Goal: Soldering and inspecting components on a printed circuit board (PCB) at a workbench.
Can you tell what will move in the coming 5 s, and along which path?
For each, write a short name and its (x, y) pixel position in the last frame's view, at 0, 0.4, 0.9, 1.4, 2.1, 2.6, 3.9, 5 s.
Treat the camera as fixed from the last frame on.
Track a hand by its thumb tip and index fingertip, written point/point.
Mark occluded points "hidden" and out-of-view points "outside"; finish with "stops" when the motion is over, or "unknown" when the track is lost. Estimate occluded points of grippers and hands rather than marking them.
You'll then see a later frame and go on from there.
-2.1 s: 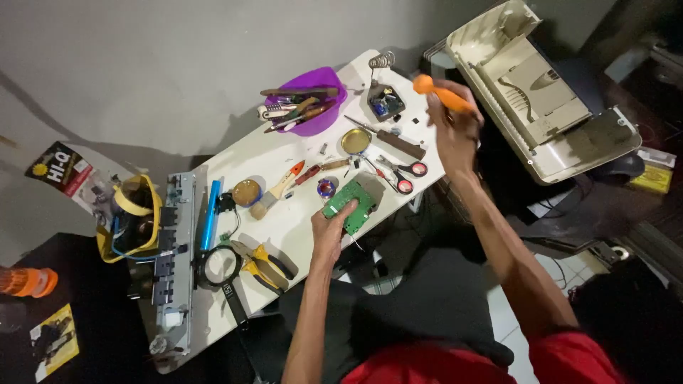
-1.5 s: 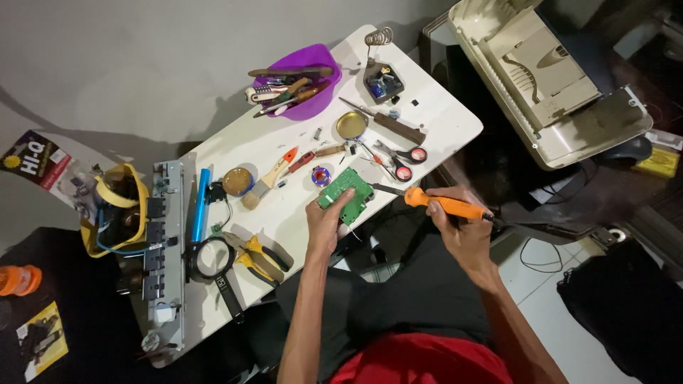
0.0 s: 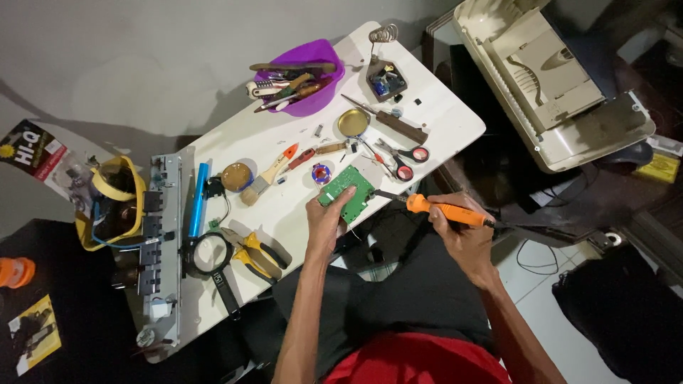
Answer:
orange-handled soldering iron: (439, 208) (436, 211) (438, 211) (438, 210) (438, 209) (447, 174) (402, 35) (400, 50)
right hand: (430, 201)/(428, 199) (428, 205)/(429, 200) (430, 202)/(429, 200) (432, 203)/(432, 200) (429, 202)/(430, 200) (445, 169)/(442, 166) (386, 31)/(399, 28) (371, 212)/(371, 172)

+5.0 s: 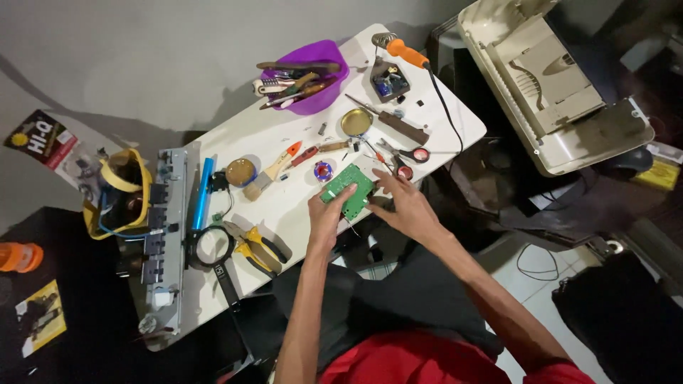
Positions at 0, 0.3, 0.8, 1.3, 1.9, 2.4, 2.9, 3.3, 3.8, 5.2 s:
green printed circuit board: (348, 191) (346, 192) (352, 207) (351, 212) (344, 212) (343, 196) (343, 189) (341, 187) (341, 189) (341, 193)
left hand: (356, 178)/(345, 175) (356, 182)/(347, 183) (348, 204)/(350, 205) (350, 206)/(349, 211) (345, 206)/(344, 210) (353, 184)/(345, 184) stops
right hand: (371, 210)/(372, 170) (369, 201)/(370, 185) (370, 206)/(368, 195) (367, 213)/(367, 202) (367, 215)/(365, 201) (364, 203)/(368, 190) (366, 194)/(370, 186) (364, 196)/(368, 185) (366, 198)/(368, 185) (368, 191)/(368, 184)

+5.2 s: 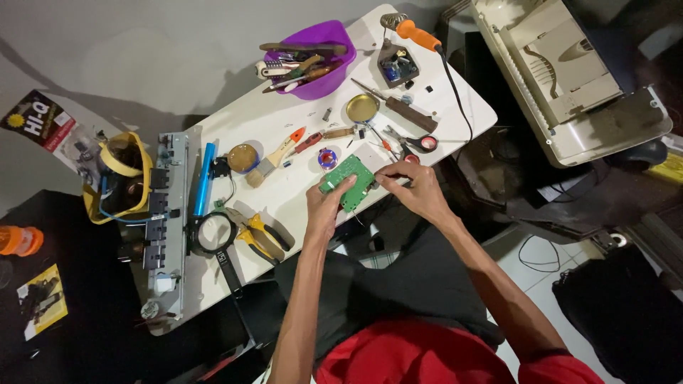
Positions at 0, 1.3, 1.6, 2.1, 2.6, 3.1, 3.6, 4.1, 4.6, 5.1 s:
orange-handled soldering iron: (415, 34) (415, 34) (415, 34) (415, 34) (415, 34) (415, 34) (415, 34) (419, 30) (461, 75) (442, 170)
right hand: (375, 180)/(376, 172) (377, 174)/(374, 172) (375, 177)/(375, 174) (377, 176)/(374, 175) (376, 175)/(374, 176) (375, 176)/(372, 175) (385, 164)/(386, 161) (415, 43)/(433, 23) (479, 82)/(473, 71) (445, 167)/(449, 159)

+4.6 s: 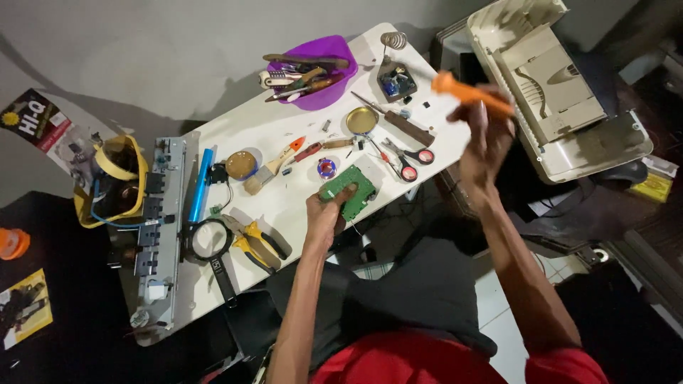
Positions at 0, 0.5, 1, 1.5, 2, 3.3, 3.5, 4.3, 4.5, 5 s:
orange-handled soldering iron: (462, 92) (441, 181) stops
right hand: (478, 99)/(473, 89) (444, 179)/(447, 171) (448, 178)/(447, 173) (444, 180)/(446, 176) (446, 179)/(446, 175) (442, 184)/(442, 182) stops

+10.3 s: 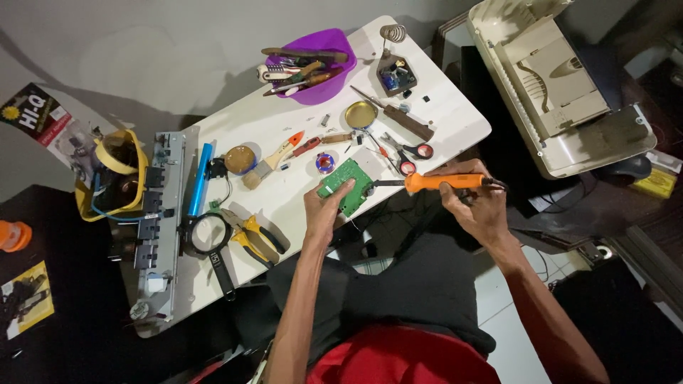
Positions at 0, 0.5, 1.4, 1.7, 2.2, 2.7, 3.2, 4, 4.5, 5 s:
orange-handled soldering iron: (434, 182) (433, 184) (433, 197) (432, 200) (436, 196) (435, 197) (433, 201) (429, 214) (432, 211) (432, 209)
right hand: (445, 182)/(444, 178) (439, 176)/(441, 173) (438, 198)/(440, 187) (435, 202)/(441, 191) (438, 198)/(445, 189) (439, 195)/(444, 189) (435, 201)/(442, 192) (421, 212)/(432, 205) (422, 207)/(433, 200) (426, 206)/(435, 202)

